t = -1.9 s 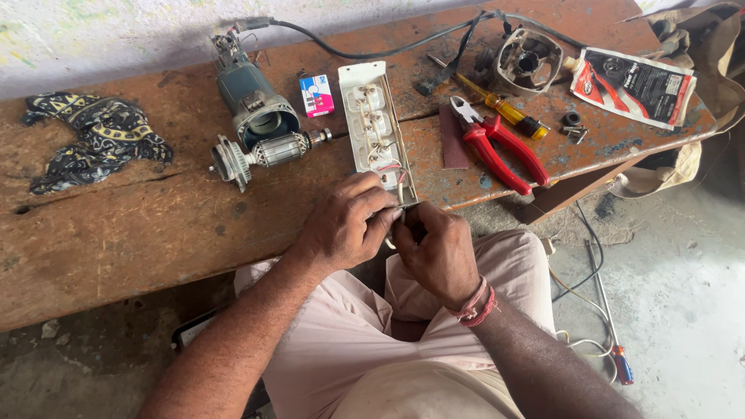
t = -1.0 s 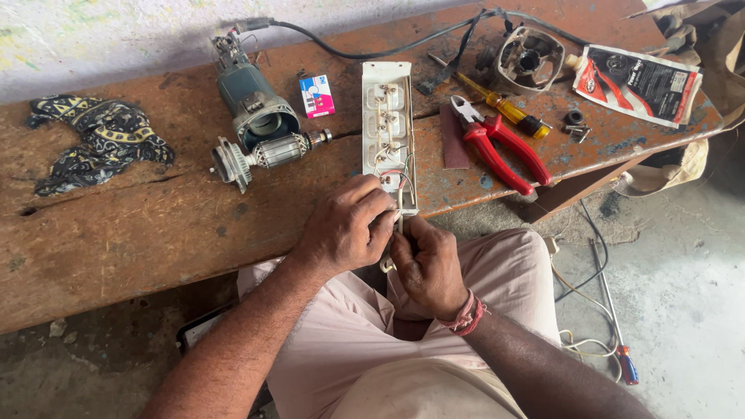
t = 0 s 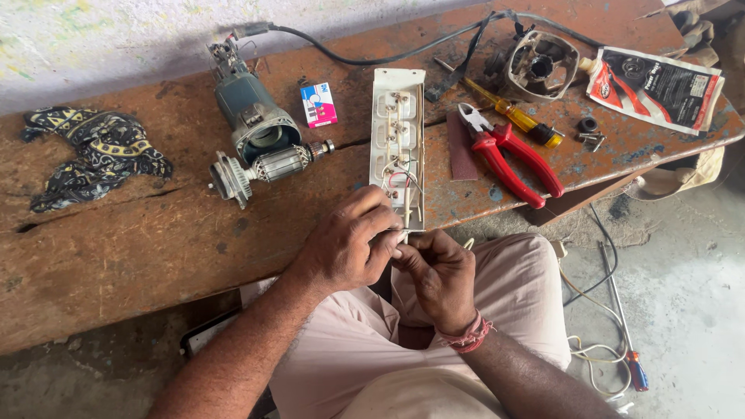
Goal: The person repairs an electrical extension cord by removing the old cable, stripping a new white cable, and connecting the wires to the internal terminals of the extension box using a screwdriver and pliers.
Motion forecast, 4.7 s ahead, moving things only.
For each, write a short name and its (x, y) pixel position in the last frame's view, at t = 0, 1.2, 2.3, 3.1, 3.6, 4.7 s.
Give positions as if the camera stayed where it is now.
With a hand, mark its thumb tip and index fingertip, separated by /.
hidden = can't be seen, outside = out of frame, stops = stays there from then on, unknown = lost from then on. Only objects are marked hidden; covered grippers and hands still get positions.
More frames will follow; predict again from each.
old cream cable with plug: (410, 244) (434, 268) (435, 270) (453, 284) (447, 285) (432, 279)
red-handled pliers: (503, 149) (503, 149) (503, 149) (502, 151) (476, 228) (473, 235)
left hand: (396, 234)/(394, 228) (413, 200)/(394, 193) (411, 186)/(413, 154) (408, 180)/(398, 135) (399, 180)/(388, 136) (400, 182)/(386, 141)
right hand: (399, 251)/(408, 255) (409, 256)/(414, 253) (407, 261)/(418, 255) (508, 180)/(524, 171) (476, 269)/(476, 252) (468, 255)/(486, 262)

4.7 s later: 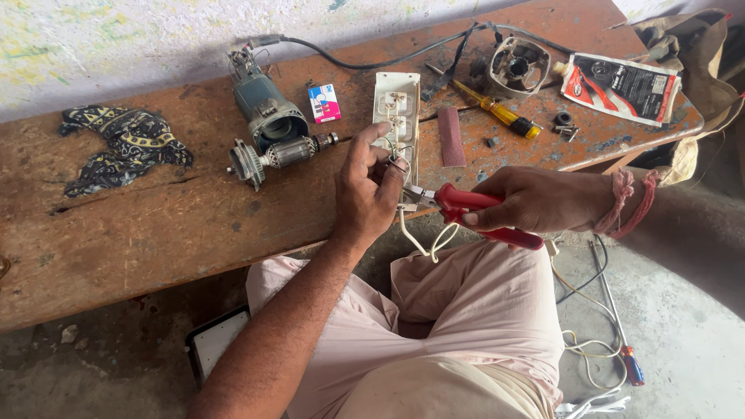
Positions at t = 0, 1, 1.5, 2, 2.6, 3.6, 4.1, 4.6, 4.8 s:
red-handled pliers: (466, 207) (463, 212) (464, 214) (459, 215) (456, 212) (472, 170) (466, 188) (453, 215) (453, 215)
right hand: (462, 223)/(479, 233) (475, 239)/(478, 244) (472, 232)/(459, 237) (488, 238)/(472, 241) (494, 247)/(470, 218) (504, 188)/(480, 158) (491, 210)/(464, 181) (471, 254)/(467, 230) (474, 255)/(461, 231)

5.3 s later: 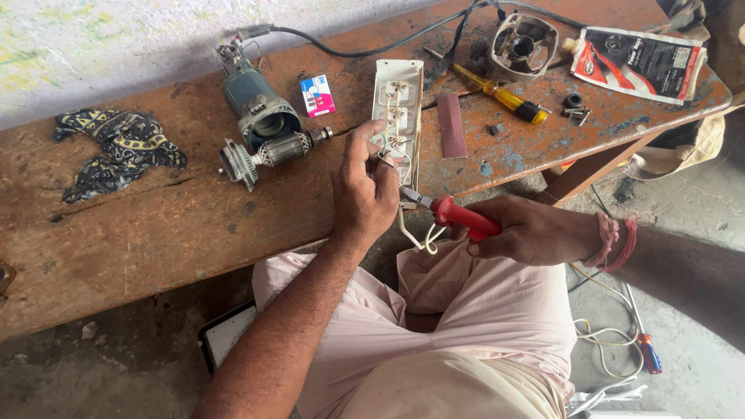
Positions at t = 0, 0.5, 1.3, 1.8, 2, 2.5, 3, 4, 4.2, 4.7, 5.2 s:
red-handled pliers: (453, 214) (451, 211) (449, 215) (451, 211) (448, 214) (456, 202) (473, 187) (511, 136) stops
left hand: (383, 158)/(380, 122) (383, 160)/(381, 124) (384, 159)/(381, 125) (384, 158)/(381, 124) (383, 158)/(381, 124) (383, 159)/(379, 124) (383, 158)/(382, 124) (387, 162)/(378, 124) (387, 158)/(379, 133) (386, 161)/(385, 148) (386, 161)/(389, 130)
right hand: (473, 253)/(459, 244) (465, 245)/(461, 230) (459, 245)/(466, 237) (458, 242)/(454, 244) (455, 246)/(454, 228) (472, 228)/(468, 206) (489, 202)/(478, 180) (454, 187)/(458, 163) (414, 218)/(419, 182) (412, 216)/(420, 195) (412, 214)/(421, 196)

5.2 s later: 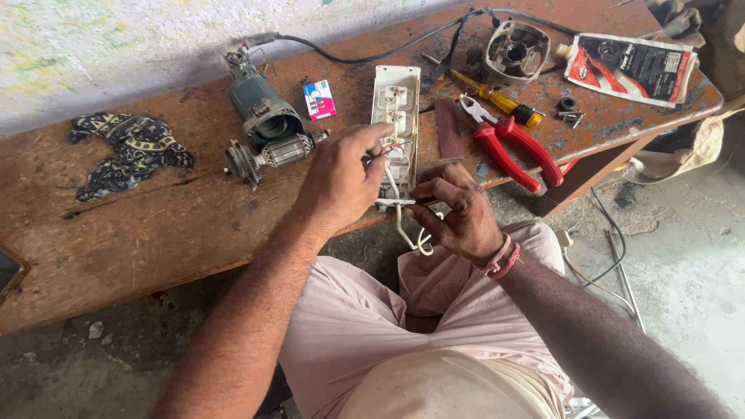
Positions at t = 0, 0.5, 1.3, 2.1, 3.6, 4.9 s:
old cream cable with plug: (420, 244) (419, 244) (415, 241) (393, 280) (732, 226) (495, 202)
left hand: (385, 161)/(388, 131) (384, 154)/(389, 148) (387, 207)/(381, 182) (393, 201)/(388, 200) (512, 281)/(503, 211) (372, 284)/(355, 288)
right hand: (410, 212)/(418, 195) (410, 212)/(418, 195) (418, 224)/(427, 214) (384, 291)/(402, 297) (692, 154)/(648, 163) (691, 210)/(689, 209)

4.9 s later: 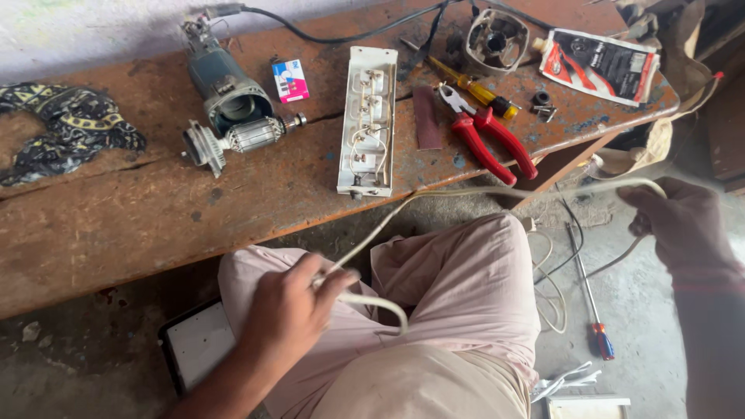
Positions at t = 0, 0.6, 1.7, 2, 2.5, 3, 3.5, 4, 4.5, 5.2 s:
old cream cable with plug: (466, 192) (490, 281) (501, 289) (405, 234) (556, 319) (652, 232) (632, 235) (606, 232) outside (634, 252)
new white coiled cable: (566, 381) (566, 381) (566, 381) (566, 381) (566, 381) (566, 381) (566, 381) (566, 381) (566, 381) (575, 365)
left hand: (348, 276)/(329, 282) (422, 295)/(435, 283) (549, 337)/(511, 330) (421, 234)/(415, 280) (594, 340)/(547, 308) (635, 245)/(640, 214) (599, 249)/(591, 242) (613, 277)/(600, 201) (305, 141)/(301, 144) (261, 179)/(258, 179)
right hand: (632, 199)/(630, 199) (522, 306)/(507, 306) (660, 336)/(640, 243) (488, 316)/(485, 298) (650, 236)/(647, 209) (584, 225)/(573, 197) (647, 315)/(629, 70) (550, 282)/(572, 178) (600, 234)/(625, 219) (531, 342)/(549, 354)

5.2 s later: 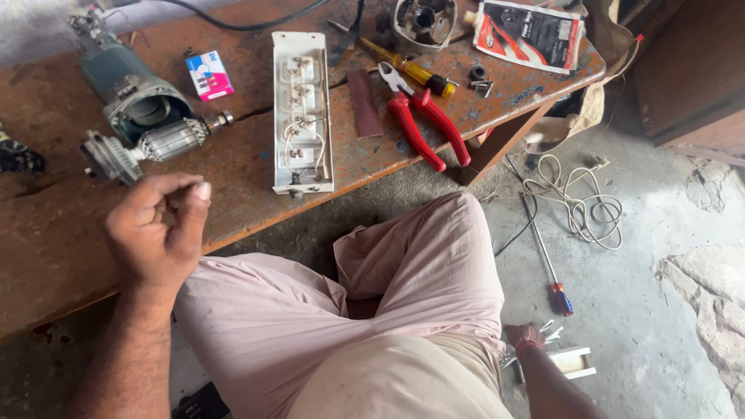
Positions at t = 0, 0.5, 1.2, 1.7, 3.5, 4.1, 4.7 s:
new white coiled cable: (538, 338) (556, 321) (391, 164) (333, 160) outside outside outside
left hand: (202, 187)/(200, 187) (213, 196)/(210, 197) (422, 218)/(431, 180) (378, 179)/(367, 146) outside (297, 45)/outside (299, 28)/(292, 15)
right hand: (497, 318)/(515, 328) (548, 304)/(558, 328) (507, 207)/(500, 191) (448, 185)/(425, 165) (319, 161)/(322, 127) (296, 12)/(305, 3) (315, 13)/(319, 20)

